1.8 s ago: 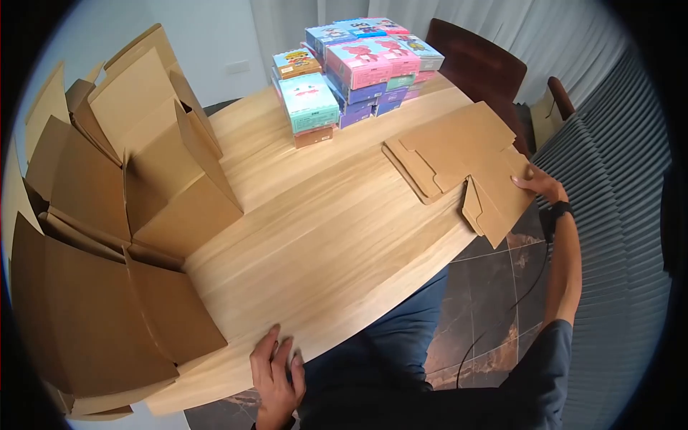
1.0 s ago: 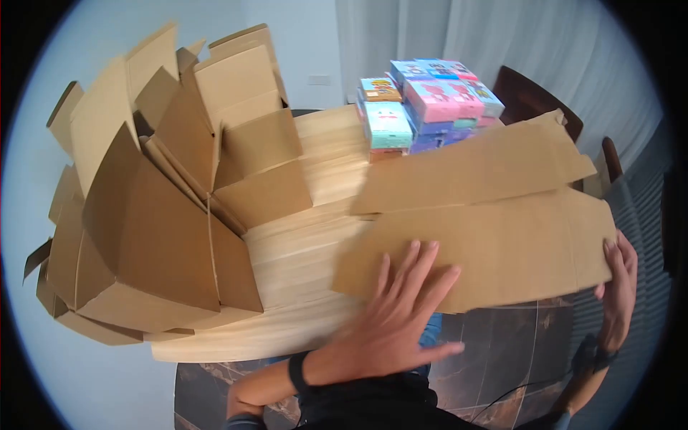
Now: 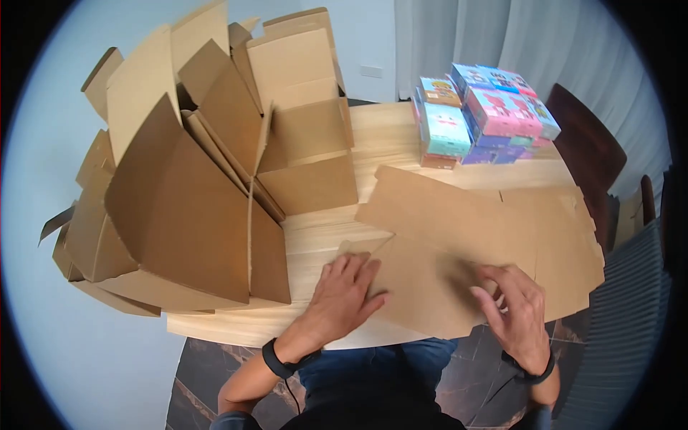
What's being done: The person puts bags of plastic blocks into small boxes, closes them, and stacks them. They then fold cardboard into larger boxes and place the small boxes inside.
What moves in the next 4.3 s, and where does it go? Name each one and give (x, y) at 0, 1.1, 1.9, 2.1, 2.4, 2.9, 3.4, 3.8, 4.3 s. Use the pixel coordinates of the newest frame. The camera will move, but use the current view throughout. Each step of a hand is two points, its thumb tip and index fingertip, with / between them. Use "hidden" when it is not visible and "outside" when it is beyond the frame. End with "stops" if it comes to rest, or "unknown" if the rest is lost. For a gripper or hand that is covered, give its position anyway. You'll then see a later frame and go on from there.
brown cardboard box with lid: (430, 253) (429, 259) (429, 259) (429, 259) (429, 259) (443, 275) (441, 265) (407, 251) (399, 303)
brown cardboard box with lid: (306, 159) outside (301, 50) (289, 57) (294, 70) stops
left hand: (385, 294)/(376, 257) (345, 85)/(322, 76) (333, 111)/(305, 104) (341, 140)/(320, 128) (377, 247)/(362, 213) (383, 319)/(375, 278) (374, 289)/(380, 291) (289, 247)/(293, 250) (200, 251)/(216, 214)
right hand: (475, 293)/(481, 271) outside (321, 28)/(339, 24) (312, 42)/(322, 37) (398, 42)/(410, 44) (482, 330)/(495, 308) (428, 327)/(434, 279) (441, 340)/(446, 332) (450, 387)/(486, 370)

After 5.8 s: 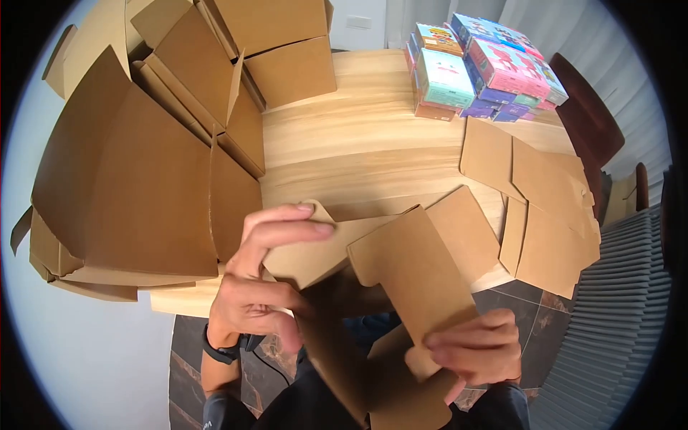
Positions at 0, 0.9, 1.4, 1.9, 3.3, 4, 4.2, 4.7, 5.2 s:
brown cardboard box with lid: (382, 296) (390, 289) (391, 302) (427, 262) (291, 106) stops
brown cardboard box with lid: (537, 204) (537, 204) (537, 204) (537, 204) (537, 204) (527, 249) (516, 256) (560, 272) (540, 263)
left hand: (305, 364)/(302, 302) (370, 319)/(384, 270) (312, 324)/(292, 251) (335, 386)/(311, 357) (358, 230)/(340, 177) (483, 232)/(475, 224) (466, 209)/(451, 216) (467, 221)/(487, 217) (408, 256)/(423, 229)
right hand: (432, 390)/(459, 363) (424, 329)/(426, 318) (529, 329)/(462, 271) (518, 324)/(506, 281) (341, 102)/(356, 75) (512, 323)/(512, 305) (496, 342)/(493, 327) (538, 422)/(573, 387) outside

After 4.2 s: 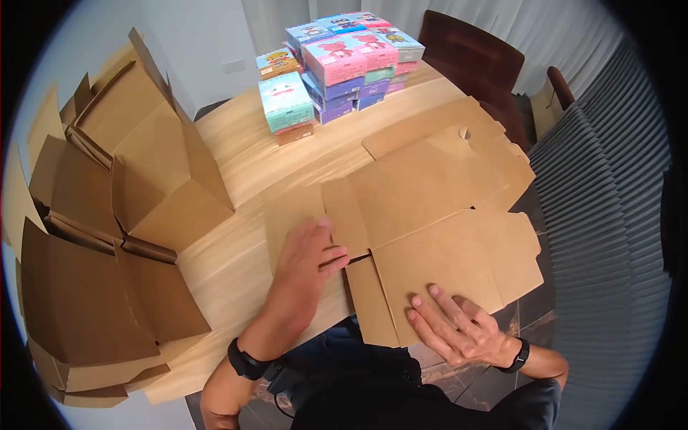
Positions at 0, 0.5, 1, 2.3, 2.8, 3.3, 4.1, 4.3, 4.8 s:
brown cardboard box with lid: (414, 231) (450, 234) (388, 253) (262, 353) (257, 353) (271, 347) (253, 309) (258, 306) (274, 300)
left hand: (324, 219)/(331, 226) (306, 236)/(339, 218) (256, 292)/(276, 260) (127, 369)/(151, 304) (120, 345)/(187, 320) (239, 345)/(238, 337) (223, 318)/(193, 264) (251, 331)/(194, 263) (253, 375)/(171, 299)
right hand: (433, 321)/(420, 309) (507, 391)/(527, 346) outside (393, 334)/(353, 310) (410, 275)/(358, 312) (262, 285)/(291, 277) (293, 364)/(290, 348) (288, 372)/(287, 347) (405, 289)/(358, 252)

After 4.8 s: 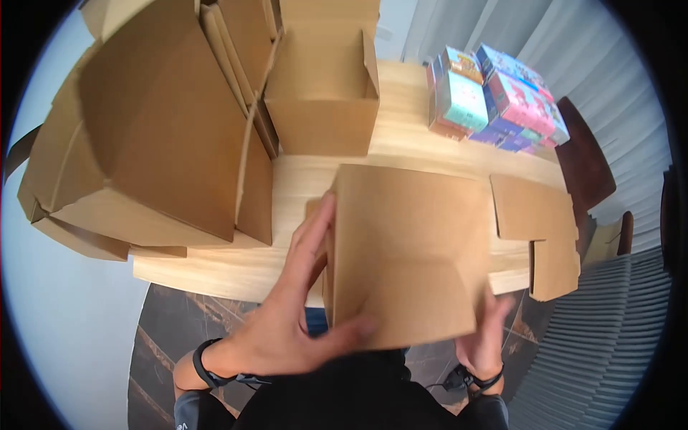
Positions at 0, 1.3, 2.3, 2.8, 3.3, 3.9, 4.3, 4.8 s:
brown cardboard box with lid: (406, 258) (428, 278) (350, 22) (321, 31) (329, 28) stops
brown cardboard box with lid: (540, 228) (540, 228) (540, 228) (540, 228) (540, 228) (540, 228) (533, 230) (565, 254)
left hand: (368, 321)/(330, 197) (359, 182)/(390, 171) (295, 93)/(277, 64) (341, 122)/(289, 77) (318, 113)/(298, 82) (407, 260)/(418, 242) (393, 267)/(401, 245) (423, 272)/(426, 236)
right hand: (516, 304)/(477, 259) (472, 251)/(484, 222) (445, 4)/(447, 3) outside (473, 122)/(485, 100) (560, 263)/(563, 263) (562, 275)/(573, 272) (626, 320)/(626, 309)

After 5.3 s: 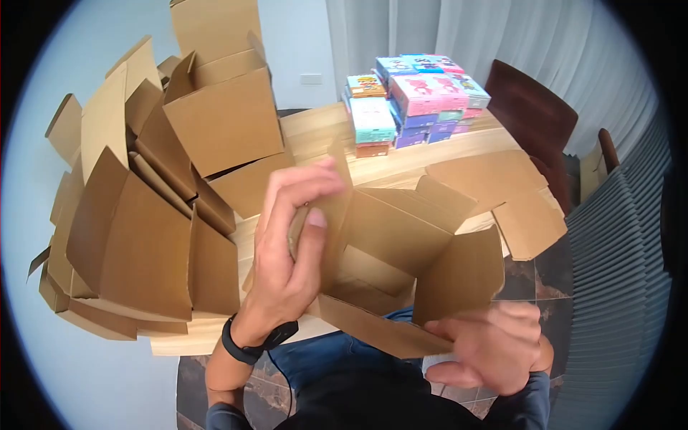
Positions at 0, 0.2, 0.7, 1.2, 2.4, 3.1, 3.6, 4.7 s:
brown cardboard box with lid: (392, 263) (397, 257) (365, 247) (363, 238) (347, 249) (368, 294) (258, 237) (250, 218)
brown cardboard box with lid: (511, 196) (511, 196) (511, 196) (511, 196) (511, 196) (511, 196) (511, 196) (500, 206)
left hand: (331, 219)/(354, 191) (328, 271)/(344, 229) (362, 276)/(376, 234) (364, 266)/(360, 222) (395, 351)/(353, 275) (319, 317)/(309, 279) (214, 301)/(180, 277) (324, 312)/(326, 295)
right hand: (438, 342)/(434, 334) (430, 339)/(433, 318) (479, 262)/(450, 253) (384, 247)/(417, 181) (557, 255)/(532, 228) (398, 387)/(482, 268) (327, 252)/(327, 196) (545, 243)/(559, 238)

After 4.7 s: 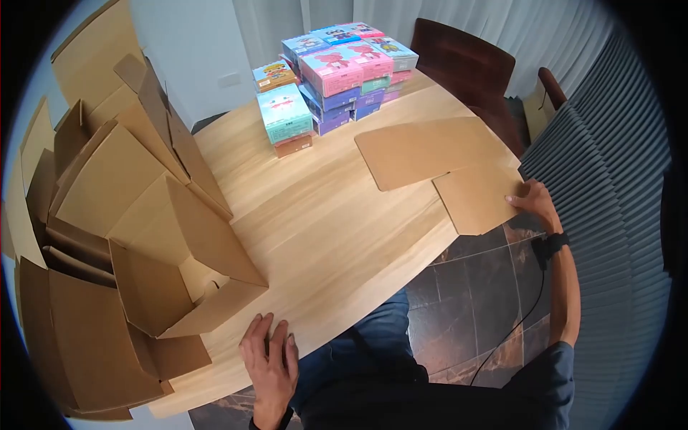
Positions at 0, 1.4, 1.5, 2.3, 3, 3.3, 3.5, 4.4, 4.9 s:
brown cardboard box with lid: (451, 170) (493, 259) (431, 255) (388, 248) (412, 274) (442, 257) (435, 244) (431, 244) (419, 223)
left hand: (288, 340)/(282, 323) (467, 353)/(518, 275) (452, 341)/(448, 264) (402, 224)/(376, 177) (394, 288)/(336, 235) (433, 301)/(330, 252) (436, 311)/(342, 278) (379, 277)/(279, 207) (429, 311)/(394, 250)
right hand: (509, 198)/(523, 189) (596, 281)/(561, 266) (560, 248)/(519, 249) (422, 242)/(415, 221) (522, 250)/(476, 232) (495, 310)/(520, 254) (466, 293)/(510, 253) (481, 321)/(533, 270) (499, 232)/(509, 201)

